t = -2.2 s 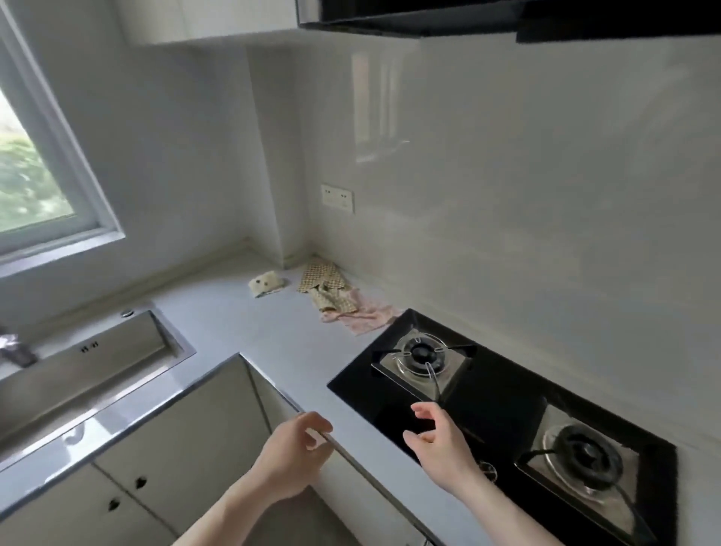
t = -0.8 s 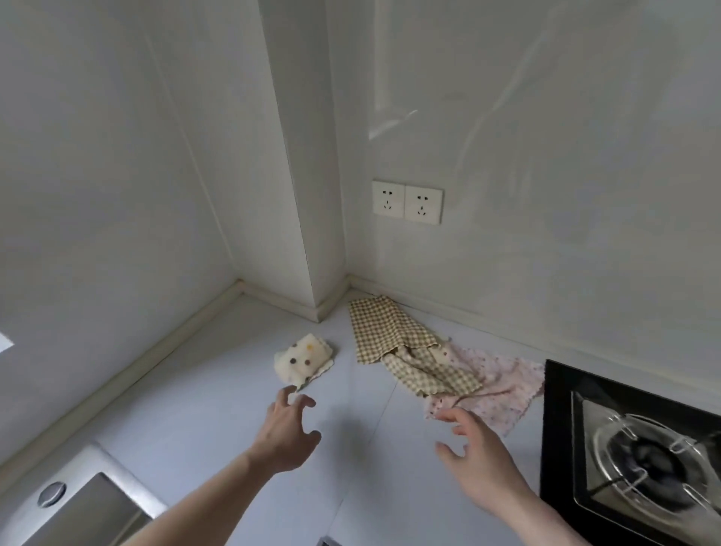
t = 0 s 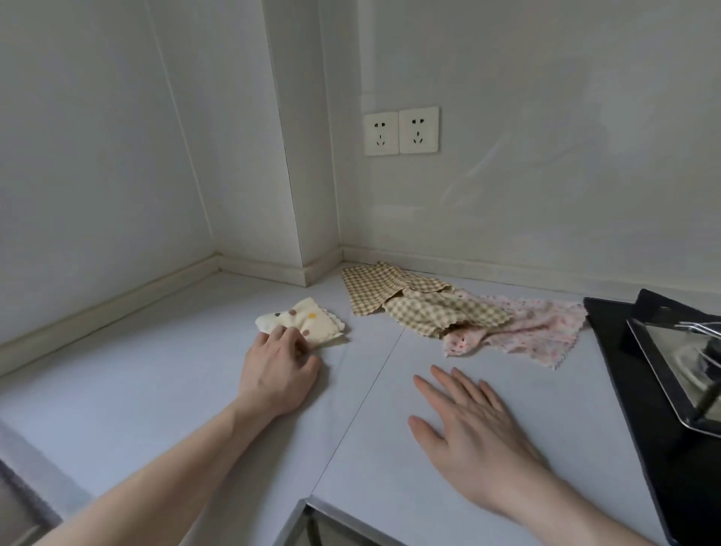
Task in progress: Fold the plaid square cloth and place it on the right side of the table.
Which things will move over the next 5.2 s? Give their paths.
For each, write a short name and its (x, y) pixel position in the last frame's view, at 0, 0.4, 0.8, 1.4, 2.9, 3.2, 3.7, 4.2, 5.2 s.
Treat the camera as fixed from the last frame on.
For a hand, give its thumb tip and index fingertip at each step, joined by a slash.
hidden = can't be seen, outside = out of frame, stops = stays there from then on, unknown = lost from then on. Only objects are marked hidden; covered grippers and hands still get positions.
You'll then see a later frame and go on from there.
cream polka-dot cloth: (304, 322) (311, 359) (326, 388) (387, 415) (498, 532) (512, 504) (452, 451) (452, 422) (479, 433)
left hand: (311, 355)/(302, 354) (299, 405)/(294, 400) (281, 419)/(276, 433) (325, 396)/(343, 391) (402, 544)/(324, 519) (383, 448)/(348, 484) (326, 394)/(343, 385) (343, 417)/(356, 414) (332, 367)/(359, 374)
right hand: (415, 412)/(417, 367) (434, 459)/(439, 412) (436, 485)/(446, 433) (459, 465)/(463, 430) (622, 467)/(615, 480) (652, 447)/(638, 444) (575, 402)/(565, 385) (584, 441)/(567, 435) (655, 350)/(650, 350)

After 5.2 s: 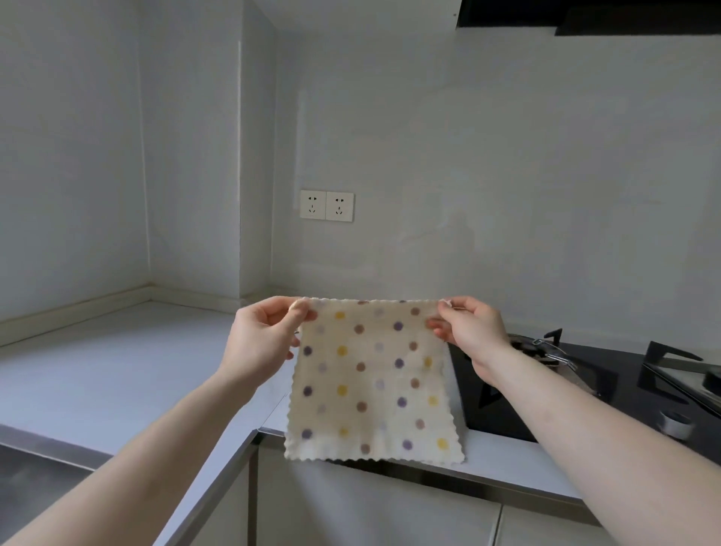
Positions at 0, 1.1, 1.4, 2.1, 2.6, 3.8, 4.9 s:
cream polka-dot cloth: (372, 381) (383, 414) (381, 416) (384, 419) (390, 408) (350, 412) (369, 397)
left hand: (301, 296)/(312, 304) (313, 410)/(310, 416) (319, 408)/(313, 413) (317, 411)/(322, 409) (322, 419)/(324, 402) (326, 401)/(332, 404) (360, 422)/(370, 408)
right hand: (440, 303)/(439, 305) (459, 413)/(449, 415) (461, 440)/(458, 447) (438, 411)/(441, 406) (429, 359)/(436, 349) (364, 383)/(377, 379) (395, 383)/(395, 374)

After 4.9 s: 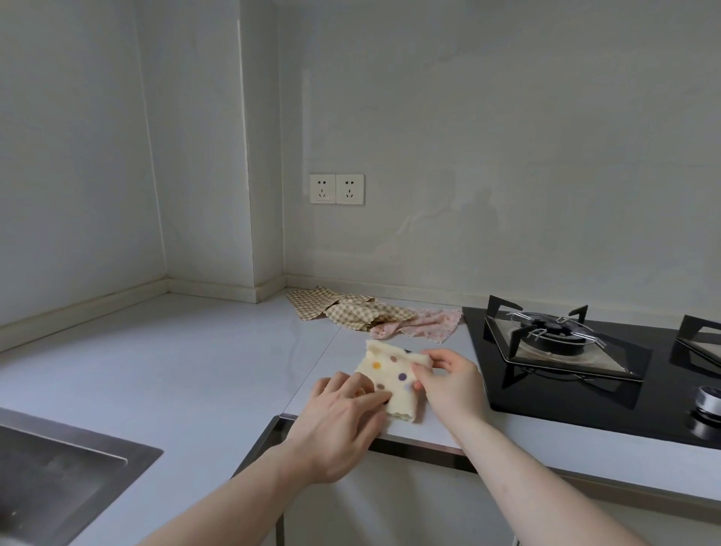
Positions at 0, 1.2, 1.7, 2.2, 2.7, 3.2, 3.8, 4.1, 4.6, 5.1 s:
cream polka-dot cloth: (391, 379) (367, 387) (376, 384) (373, 383) (368, 379) (414, 267) outside outside outside outside
left hand: (383, 405)/(392, 391) (362, 403)/(369, 370) (360, 392)/(359, 379) (357, 387)/(354, 393) (351, 370)/(338, 373) (398, 260)/(396, 260) outside outside outside outside
right hand: (417, 365)/(417, 356) (387, 391)/(389, 397) (397, 380)/(389, 368) (391, 388)/(396, 377) (388, 385)/(392, 375) (437, 274)/(435, 259) outside outside outside outside

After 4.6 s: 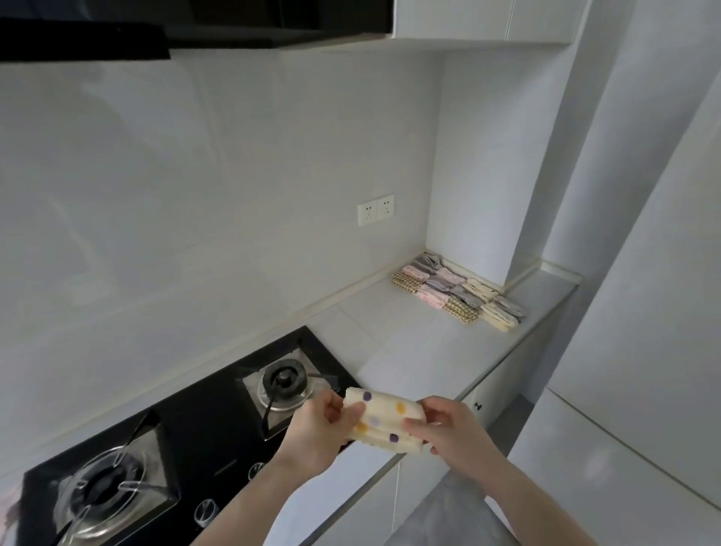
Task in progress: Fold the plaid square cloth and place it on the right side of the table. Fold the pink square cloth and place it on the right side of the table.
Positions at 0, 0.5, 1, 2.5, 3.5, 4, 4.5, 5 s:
cream polka-dot cloth: (383, 420) (445, 334) (484, 320) hidden hidden hidden hidden hidden
left hand: (358, 406)/(346, 418) (393, 325)/(389, 328) (395, 303)/(392, 302) (301, 444)/(294, 440) outside outside outside outside
right hand: (402, 426)/(406, 424) (458, 339)/(460, 341) (491, 329)/(496, 335) (335, 382)/(328, 362) outside outside outside outside

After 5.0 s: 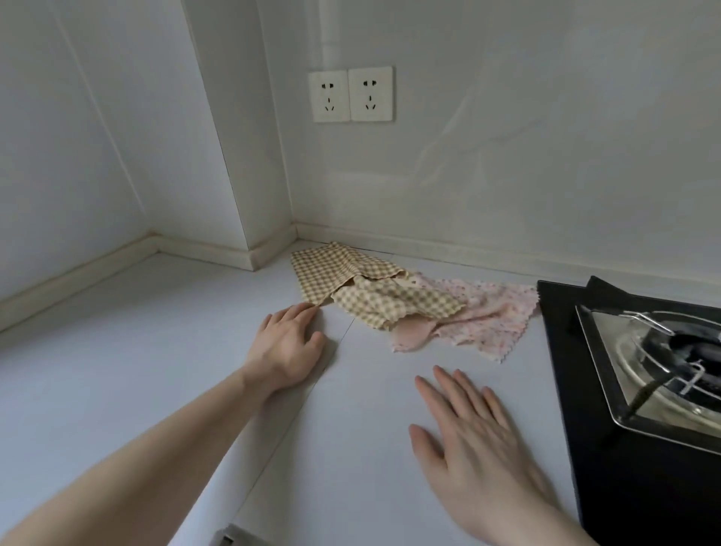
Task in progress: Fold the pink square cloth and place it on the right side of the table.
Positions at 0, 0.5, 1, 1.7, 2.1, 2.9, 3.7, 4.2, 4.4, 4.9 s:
tan plaid square cloth: (336, 270) (300, 289) (283, 303) (274, 336) (350, 406) (443, 437) (420, 406) (419, 432) (424, 434) (429, 428)
left hand: (317, 331)/(314, 306) (306, 366)/(298, 350) (288, 403)/(293, 381) (135, 323)/(172, 302) unknown
right hand: (418, 429)/(415, 376) (411, 449)/(418, 401) (430, 470)/(437, 421) (383, 529)/(394, 484) outside outside (545, 455)/(535, 465) outside outside outside/(550, 499)

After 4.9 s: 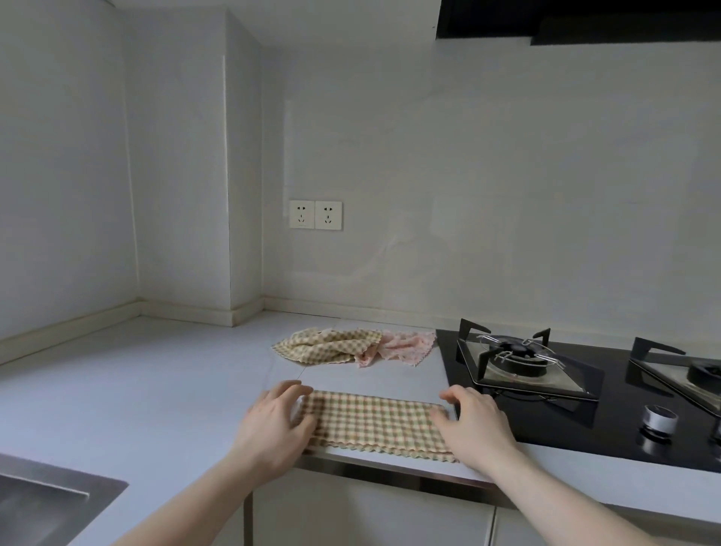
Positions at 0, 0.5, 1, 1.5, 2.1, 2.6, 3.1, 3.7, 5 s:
tan plaid square cloth: (375, 424) (376, 425) (373, 417) (342, 421) (341, 418) (345, 422) (356, 405) (343, 404) (340, 411)
left hand: (311, 410)/(312, 387) (313, 416)/(320, 396) (312, 416)/(315, 408) (294, 402)/(305, 403) (319, 412)/(303, 388) (318, 413)/(308, 381) (352, 440)/(361, 424) (349, 435)/(352, 412) (320, 407)/(308, 419)
right hand: (431, 403)/(438, 390) (424, 415)/(428, 409) (413, 366)/(419, 351) (328, 383)/(334, 352) (355, 388)/(373, 380) (352, 419)/(362, 405) (370, 396)/(381, 389) (368, 410)/(360, 406) (352, 410)/(367, 398)

